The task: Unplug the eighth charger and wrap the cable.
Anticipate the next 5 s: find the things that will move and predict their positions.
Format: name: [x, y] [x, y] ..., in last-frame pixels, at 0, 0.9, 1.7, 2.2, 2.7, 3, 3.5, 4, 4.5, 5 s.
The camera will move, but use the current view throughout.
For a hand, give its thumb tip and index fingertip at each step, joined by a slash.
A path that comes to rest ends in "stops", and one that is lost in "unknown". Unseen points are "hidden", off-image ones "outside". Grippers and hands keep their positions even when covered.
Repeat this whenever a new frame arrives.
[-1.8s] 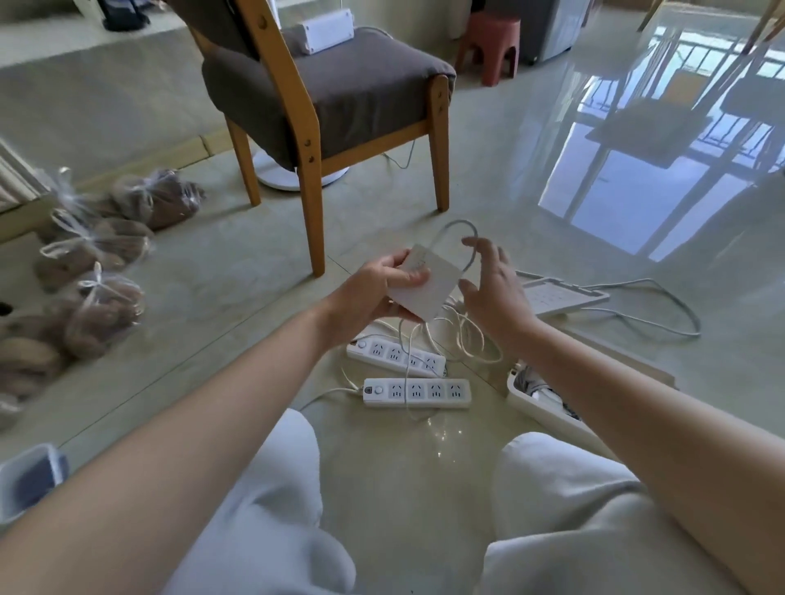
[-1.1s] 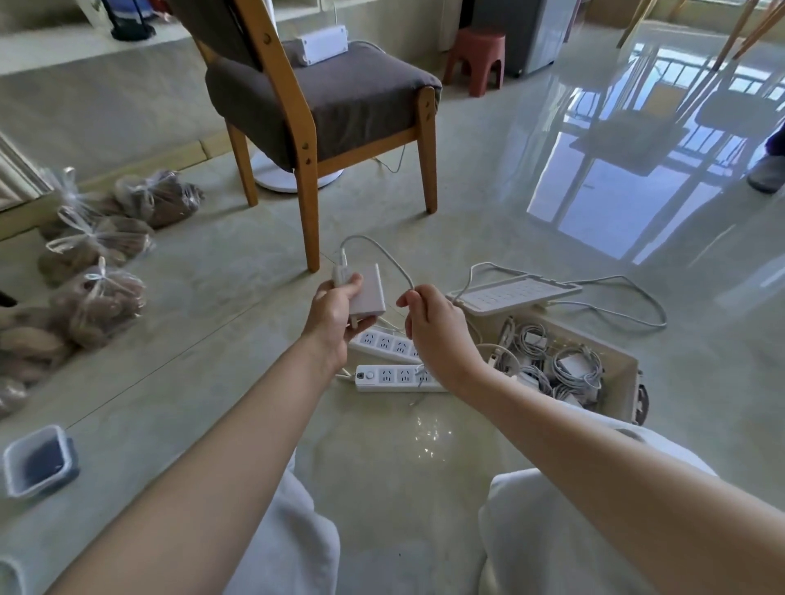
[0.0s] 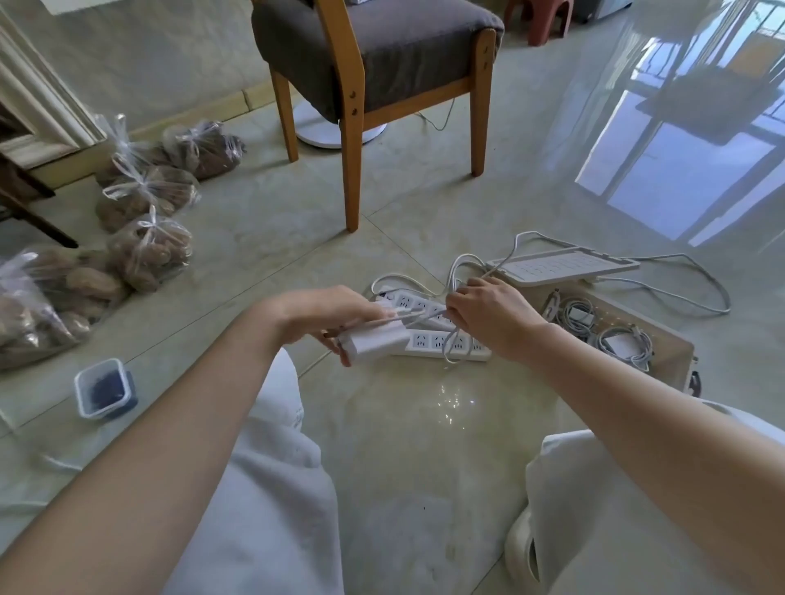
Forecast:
white charger with cable: [374, 339] [361, 271] [378, 252] [381, 272] [398, 308] [397, 288] [421, 312] [413, 291] [417, 300] [422, 290]
left hand: [394, 315]/[383, 337] [348, 253]/[364, 263] [371, 226]/[388, 250] [376, 240]/[387, 266] [421, 286]/[391, 295] [413, 281]/[379, 276] [406, 280]/[398, 301] [409, 251]/[419, 280] [403, 261]/[417, 289] [409, 279]/[430, 258]
right hand: [449, 311]/[461, 315] [386, 378]/[381, 391] [382, 340]/[373, 342] [371, 365]/[376, 363] [431, 300]/[440, 319] [438, 285]/[440, 307] [376, 385]/[374, 375] [400, 344]/[424, 362] [419, 290]/[420, 298] [435, 284]/[416, 271]

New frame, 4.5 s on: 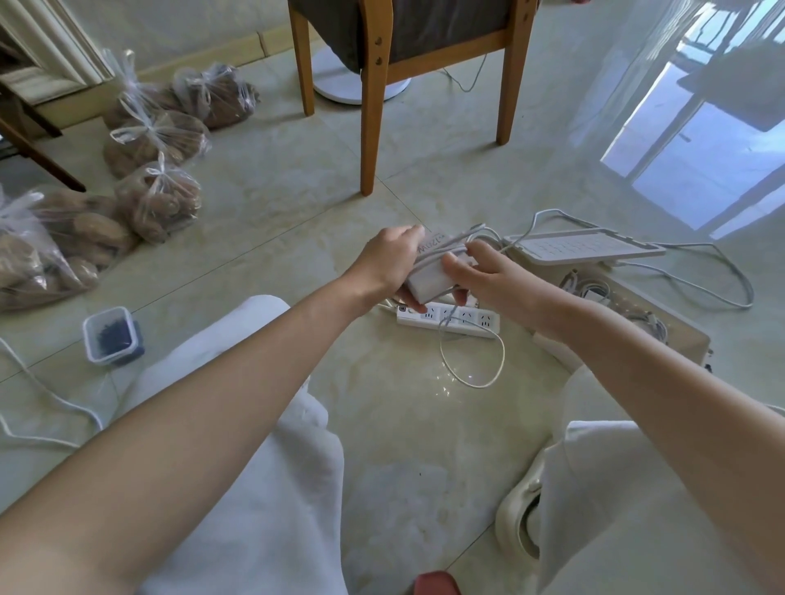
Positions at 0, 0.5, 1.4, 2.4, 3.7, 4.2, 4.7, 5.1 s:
white charger with cable: [435, 267] [444, 256] [428, 282] [431, 302] [402, 259] [438, 269] [431, 248] [425, 324]
left hand: [424, 225]/[437, 255] [432, 242]/[455, 223] [433, 248]/[428, 263] [452, 275]/[430, 283] [398, 227]/[374, 239] [432, 244]/[453, 268] [420, 227]/[447, 237] [454, 316]/[442, 322]
right hand: [439, 257]/[440, 265] [460, 250]/[439, 235] [453, 272]/[437, 261] [481, 270]/[457, 277] [424, 314]/[410, 325] [433, 330]/[434, 346] [457, 340]/[455, 355] [474, 318]/[473, 333]

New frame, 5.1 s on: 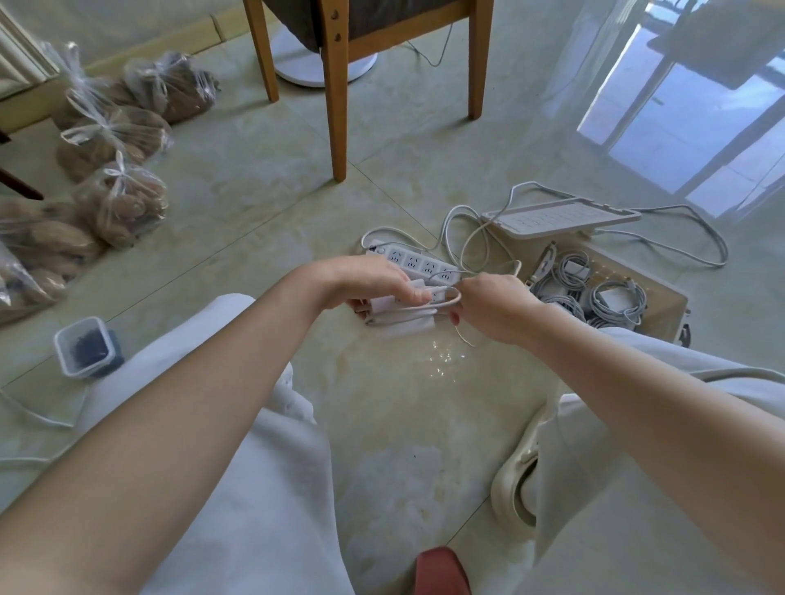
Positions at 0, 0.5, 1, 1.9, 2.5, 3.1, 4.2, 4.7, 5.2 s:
white charger with cable: [402, 308] [386, 285] [396, 239] [400, 282] [379, 244] [393, 223] [376, 294] [390, 295] [396, 287]
left hand: [430, 297]/[418, 305] [395, 254]/[361, 253] [379, 224]/[406, 235] [423, 255]/[407, 266] [379, 208]/[354, 224] [385, 210]/[417, 229] [407, 274]/[394, 280] [413, 272]/[398, 271] [420, 263]/[408, 263]
right hand: [452, 297]/[452, 313] [417, 270]/[434, 291] [407, 289]/[397, 292] [444, 249]/[455, 265] [410, 283]/[402, 280] [447, 289]/[426, 285] [431, 262]/[447, 274] [441, 237]/[455, 250] [461, 218]/[460, 238]

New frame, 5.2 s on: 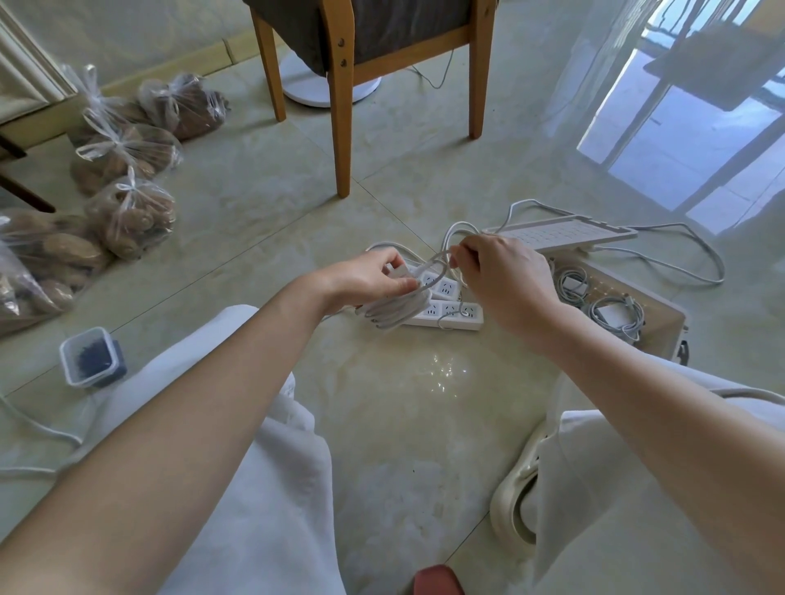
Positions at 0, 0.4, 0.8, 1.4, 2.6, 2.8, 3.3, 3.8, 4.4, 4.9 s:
white charger with cable: [396, 302] [392, 278] [401, 252] [398, 219] [388, 279] [380, 238] [375, 244] [395, 228] [388, 244] [399, 313]
left hand: [419, 278]/[408, 278] [403, 248]/[390, 256] [392, 220]/[391, 243] [390, 203]/[425, 211] [404, 266]/[389, 260] [385, 225]/[372, 208] [368, 215]/[351, 226] [383, 216]/[411, 226] [379, 223]/[403, 241] [422, 284]/[417, 308]
right hand: [459, 236]/[458, 255] [427, 267]/[434, 285] [422, 282]/[413, 290] [439, 320]/[428, 333] [437, 275]/[442, 289] [453, 280]/[452, 291] [406, 283]/[396, 284] [429, 313]/[414, 319] [443, 318]/[418, 321] [432, 294]/[441, 300]

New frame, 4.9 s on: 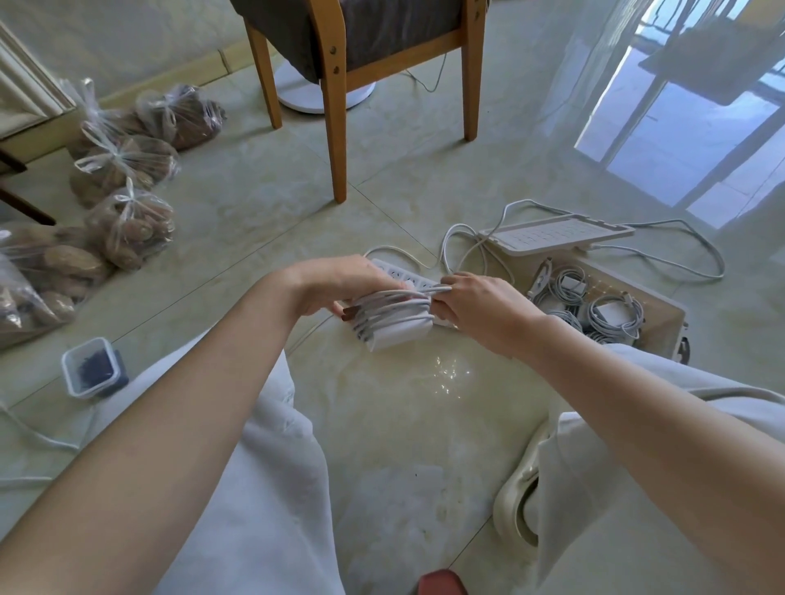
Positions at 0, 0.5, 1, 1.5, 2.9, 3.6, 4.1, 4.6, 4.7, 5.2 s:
white charger with cable: [394, 318] [385, 294] [374, 265] [378, 258] [403, 310] [381, 297] [387, 272] [387, 260] [399, 282] [395, 309]
left hand: [415, 289]/[412, 312] [411, 279]/[410, 266] [404, 244]/[378, 235] [381, 226]/[358, 238] [434, 292]/[423, 306] [400, 272]/[374, 278] [384, 248]/[395, 276] [390, 241]/[403, 266] [403, 258]/[409, 282] [413, 278]/[407, 291]
right hand: [427, 298]/[437, 303] [434, 254]/[451, 272] [439, 248]/[430, 262] [414, 293]/[399, 287] [455, 299]/[446, 308] [441, 273]/[430, 281] [410, 343]/[377, 322] [432, 316]/[428, 336] [439, 309]/[435, 328] [440, 278]/[431, 298]

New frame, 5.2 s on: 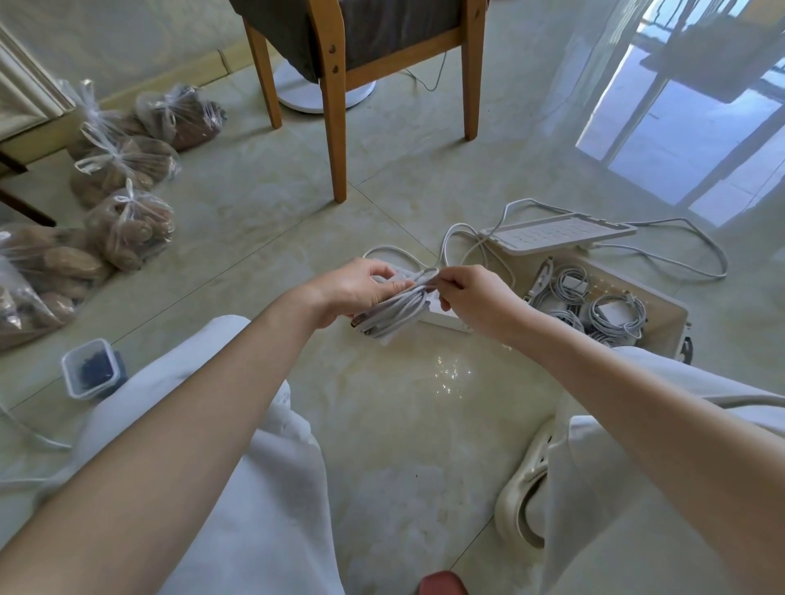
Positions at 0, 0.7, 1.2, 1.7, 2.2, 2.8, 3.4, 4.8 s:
white charger with cable: [394, 309] [397, 331] [419, 282] [366, 285] [361, 319] [401, 325] [395, 315] [411, 331]
left hand: [413, 278]/[407, 291] [413, 309]/[416, 325] [411, 260]/[418, 278] [382, 261]/[377, 279] [371, 298]/[376, 311] [410, 306]/[413, 321] [404, 298]/[411, 305] [417, 302]/[439, 334]
right hand: [440, 277]/[431, 298] [420, 299]/[414, 288] [455, 288]/[450, 318] [421, 314]/[420, 322] [416, 296]/[412, 297] [441, 335]/[440, 362] [448, 328]/[442, 347] [428, 343]/[439, 310]

